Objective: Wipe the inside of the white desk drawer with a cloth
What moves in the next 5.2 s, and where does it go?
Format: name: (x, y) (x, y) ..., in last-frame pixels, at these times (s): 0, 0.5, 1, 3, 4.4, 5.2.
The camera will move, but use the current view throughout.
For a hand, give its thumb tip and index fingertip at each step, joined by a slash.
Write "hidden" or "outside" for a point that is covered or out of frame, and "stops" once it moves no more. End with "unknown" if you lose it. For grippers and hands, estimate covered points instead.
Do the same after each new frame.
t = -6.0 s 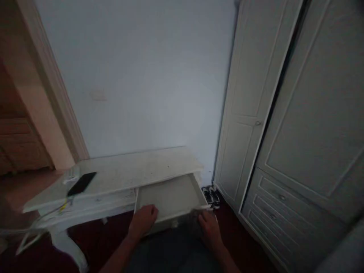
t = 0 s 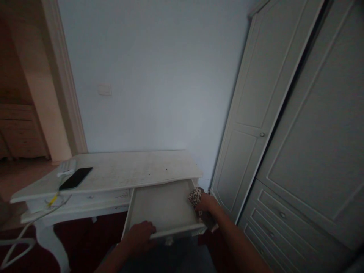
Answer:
leopard-patterned cloth: (197, 201) (195, 189) (198, 201) (201, 191) (152, 244) (172, 237)
left hand: (154, 245)/(155, 236) (153, 245)/(155, 236) (153, 246)/(156, 235) (153, 245)/(156, 236) (141, 213)/(145, 204) (136, 217)/(144, 214)
right hand: (198, 211)/(198, 200) (192, 196)/(195, 189) (196, 209)/(197, 200) (195, 184)/(194, 187) (159, 246)/(154, 229) (179, 240)/(175, 224)

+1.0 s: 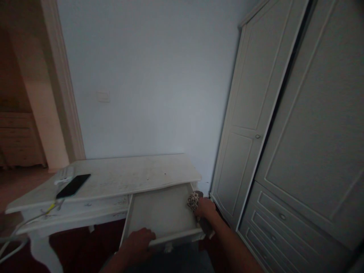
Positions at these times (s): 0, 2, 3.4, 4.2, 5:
leopard-patterned cloth: (197, 205) (199, 194) (151, 251) (171, 243) (181, 241)
left hand: (151, 253)/(155, 241) (151, 252)/(155, 242) (139, 219)/(143, 209) (134, 223)/(142, 220) (137, 223)/(140, 227)
right hand: (195, 213)/(196, 204) (193, 187)/(193, 190) (157, 253)/(152, 236) (178, 246)/(173, 230) (188, 236)/(184, 226)

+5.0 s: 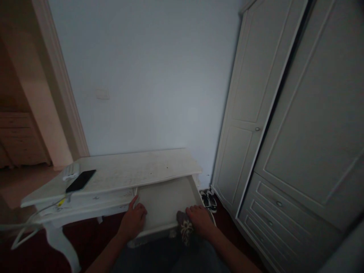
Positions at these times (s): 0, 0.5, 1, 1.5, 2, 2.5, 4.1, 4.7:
leopard-patterned cloth: (185, 227) (181, 224) (180, 225) (178, 226) (185, 225) (149, 235) (177, 224) (152, 232)
right hand: (191, 222)/(187, 214) (192, 241)/(183, 230) unknown

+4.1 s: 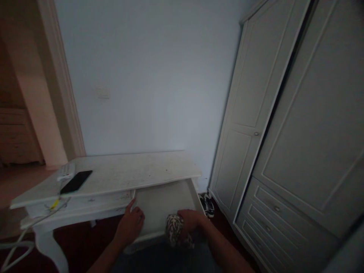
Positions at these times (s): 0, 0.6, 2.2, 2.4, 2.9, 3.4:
leopard-patterned cloth: (176, 230) (149, 238) (141, 239) (146, 238) (159, 234) (166, 233)
right hand: (182, 246)/(175, 221) (159, 254)/(157, 226) (146, 258)/(148, 233) (154, 255)/(155, 232) (164, 252)/(165, 226) (173, 246)/(172, 225)

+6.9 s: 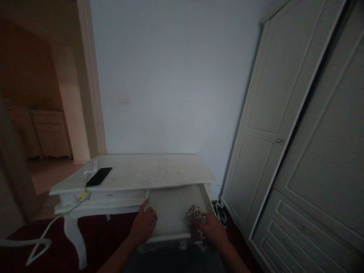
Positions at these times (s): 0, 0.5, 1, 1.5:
leopard-patterned cloth: (196, 220) (156, 226) (190, 220) (172, 224)
right hand: (193, 222)/(197, 221) (155, 231)/(162, 227) (189, 222)/(193, 220) (173, 225)/(178, 224)

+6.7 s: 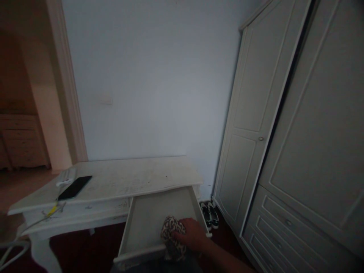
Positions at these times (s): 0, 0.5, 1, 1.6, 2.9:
leopard-patterned cloth: (173, 235) (172, 234) (144, 240) (178, 239) (181, 239)
right hand: (172, 233)/(178, 231) (172, 233)/(177, 230) (144, 250)/(155, 236) (179, 258)/(180, 228) (183, 259)/(181, 228)

